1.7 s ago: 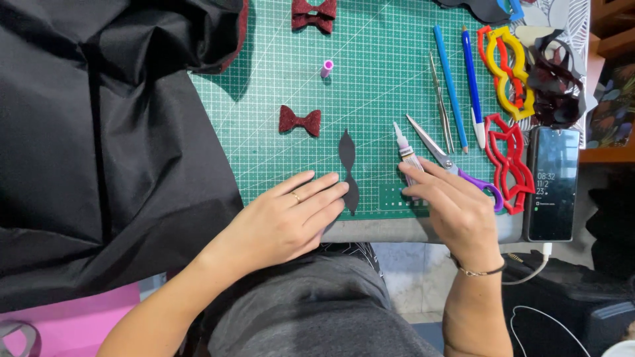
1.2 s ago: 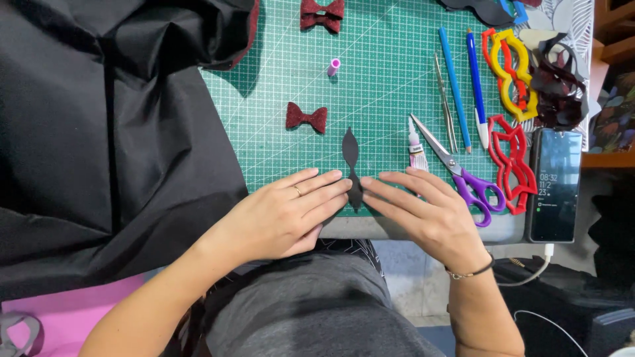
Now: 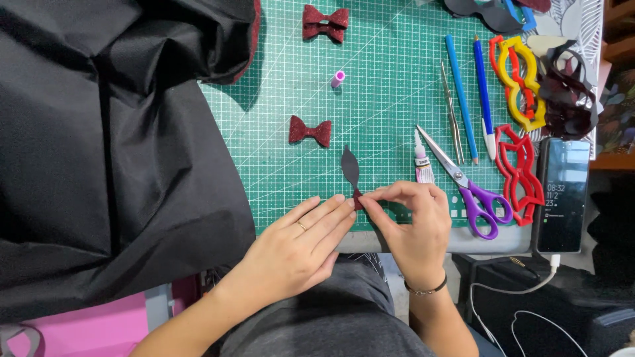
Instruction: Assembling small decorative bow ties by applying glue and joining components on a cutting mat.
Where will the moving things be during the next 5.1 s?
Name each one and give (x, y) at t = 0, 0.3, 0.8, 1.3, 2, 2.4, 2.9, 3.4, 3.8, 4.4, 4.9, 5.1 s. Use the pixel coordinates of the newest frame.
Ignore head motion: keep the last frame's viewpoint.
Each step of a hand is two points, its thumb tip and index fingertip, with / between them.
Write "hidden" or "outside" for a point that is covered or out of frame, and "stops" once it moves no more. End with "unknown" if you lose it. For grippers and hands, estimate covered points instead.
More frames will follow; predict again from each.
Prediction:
pink and white glue tube: (423, 167) (423, 167) (423, 167) (423, 167) (423, 167) (423, 167) (423, 171) (477, 167) (425, 98) (398, 104) (393, 106) (393, 107)
left hand: (337, 246)/(355, 216) (335, 240)/(353, 217) (345, 238)/(362, 208) (346, 240)/(360, 207) (345, 246)/(362, 211) (344, 250)/(362, 209) (363, 248)/(368, 205) (359, 234)/(365, 203) (359, 243)/(358, 210) stops
right hand: (364, 197)/(383, 193) (362, 196)/(382, 195) (362, 194)/(379, 199) (364, 192)/(369, 202) (369, 196)/(364, 196) (403, 202)/(400, 209) (418, 181)/(434, 171) (483, 168)/(510, 160) (440, 93)/(432, 88) (392, 105)/(389, 104) (386, 105)/(384, 106) (385, 106)/(384, 106)

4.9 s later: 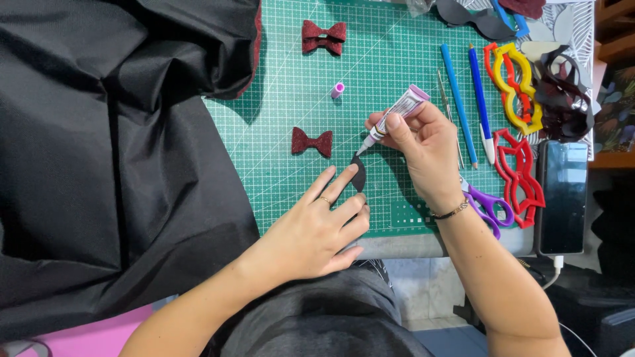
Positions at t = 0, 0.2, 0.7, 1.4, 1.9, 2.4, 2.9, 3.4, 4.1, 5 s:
pink and white glue tube: (395, 116) (395, 116) (396, 117) (413, 112) (408, 121) stops
right hand: (388, 115)/(386, 116) (387, 116)/(386, 115) (389, 119)/(391, 117) (417, 112)/(419, 96) (372, 172)/(380, 145) (355, 186)/(369, 150) (357, 184)/(369, 150) (370, 183)/(368, 177) (375, 187)/(370, 183) (381, 189)/(370, 185)

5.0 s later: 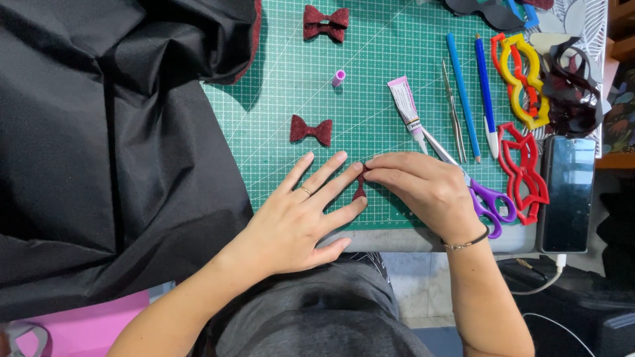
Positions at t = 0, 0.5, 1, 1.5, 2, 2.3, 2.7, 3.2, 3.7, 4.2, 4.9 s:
black and burgundy bow loop strip: (360, 184) (360, 184) (360, 185) (361, 184) (361, 184) (361, 186) (362, 186) (362, 184) (359, 183) (352, 181) (338, 187)
left hand: (348, 241)/(364, 202) (347, 240)/(364, 201) (348, 240)/(363, 200) (348, 240)/(363, 202) (348, 241)/(364, 201) (348, 239)/(357, 186) (350, 233)/(362, 183) (350, 241)/(364, 195) (362, 211)/(353, 191) (323, 185)/(325, 181) (319, 175)/(327, 173)
right hand: (378, 178)/(367, 174) (380, 177)/(366, 176) (380, 179)/(364, 177) (382, 180)/(367, 175) (381, 178)/(363, 176) (382, 181)/(365, 176) (392, 176)/(376, 172) (382, 178)/(368, 171) (378, 171)/(365, 161) (388, 175)/(396, 144) (384, 186)/(369, 175)

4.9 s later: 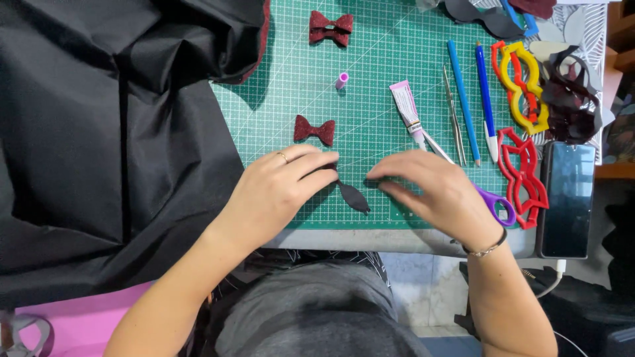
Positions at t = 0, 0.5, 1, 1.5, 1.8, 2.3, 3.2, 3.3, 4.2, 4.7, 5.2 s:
left hand: (322, 172)/(330, 171) (340, 223)/(342, 199) (336, 226)/(344, 197) (336, 226)/(347, 197) (336, 227)/(345, 197) (336, 226)/(345, 197) (338, 222)/(345, 196) (337, 224)/(346, 197) (342, 228)/(332, 193) (340, 225)/(334, 181) (340, 221)/(337, 179)
right hand: (385, 185)/(371, 173) (365, 196)/(359, 192) (355, 188)/(356, 185) (353, 186)/(357, 187) (352, 187)/(357, 187) (354, 189)/(353, 181) (359, 189)/(343, 179) (357, 190)/(342, 179) (349, 200)/(341, 182) (355, 203)/(340, 185) (369, 201)/(359, 179)

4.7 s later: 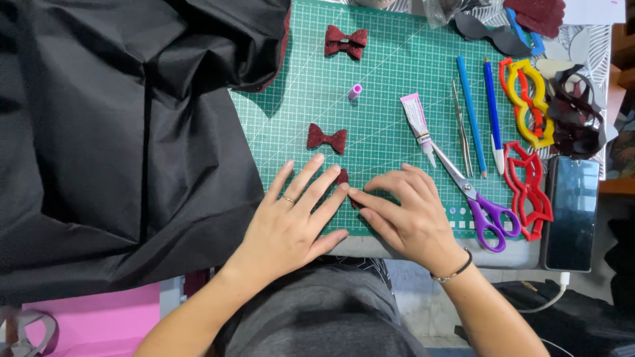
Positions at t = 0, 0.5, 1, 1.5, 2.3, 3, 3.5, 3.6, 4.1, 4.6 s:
left hand: (349, 231)/(344, 187) (349, 227)/(347, 185) (348, 227)/(345, 181) (340, 218)/(337, 183) (332, 243)/(304, 229) (359, 247)/(352, 187) (358, 241)/(353, 185) (359, 239)/(353, 184) (330, 193)/(306, 189) (340, 192)/(359, 166)
right hand: (365, 210)/(351, 192) (379, 208)/(369, 186) (364, 215)/(360, 206) (356, 216)/(357, 205) (369, 216)/(362, 205) (399, 211)/(398, 207) (364, 213)/(358, 197) (364, 213)/(357, 197) (354, 215)/(360, 198) (372, 196)/(376, 184)

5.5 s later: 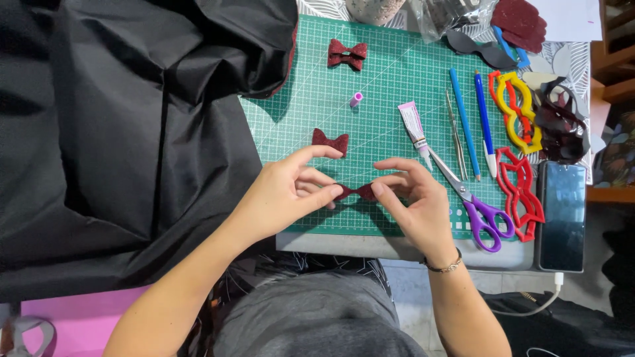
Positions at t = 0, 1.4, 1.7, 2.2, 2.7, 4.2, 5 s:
black and burgundy bow loop strip: (354, 191) (338, 132) (393, 50) (384, 48) (402, 54) stops
burgundy glitter bow: (330, 142) (336, 139) (394, 53) (383, 51) (401, 57) stops
left hand: (336, 192)/(340, 155) (280, 123)/(282, 103) (278, 124)/(280, 104) (300, 140)/(282, 144) (279, 133)/(272, 179) (283, 138)/(284, 164) (292, 142)/(284, 168)
right hand: (375, 186)/(378, 162) (345, 143)/(342, 114) (395, 62)/(402, 24) (395, 64)/(394, 38) (624, 64)/(628, 59) (472, 54)/(477, 40) (483, 41)/(491, 31)

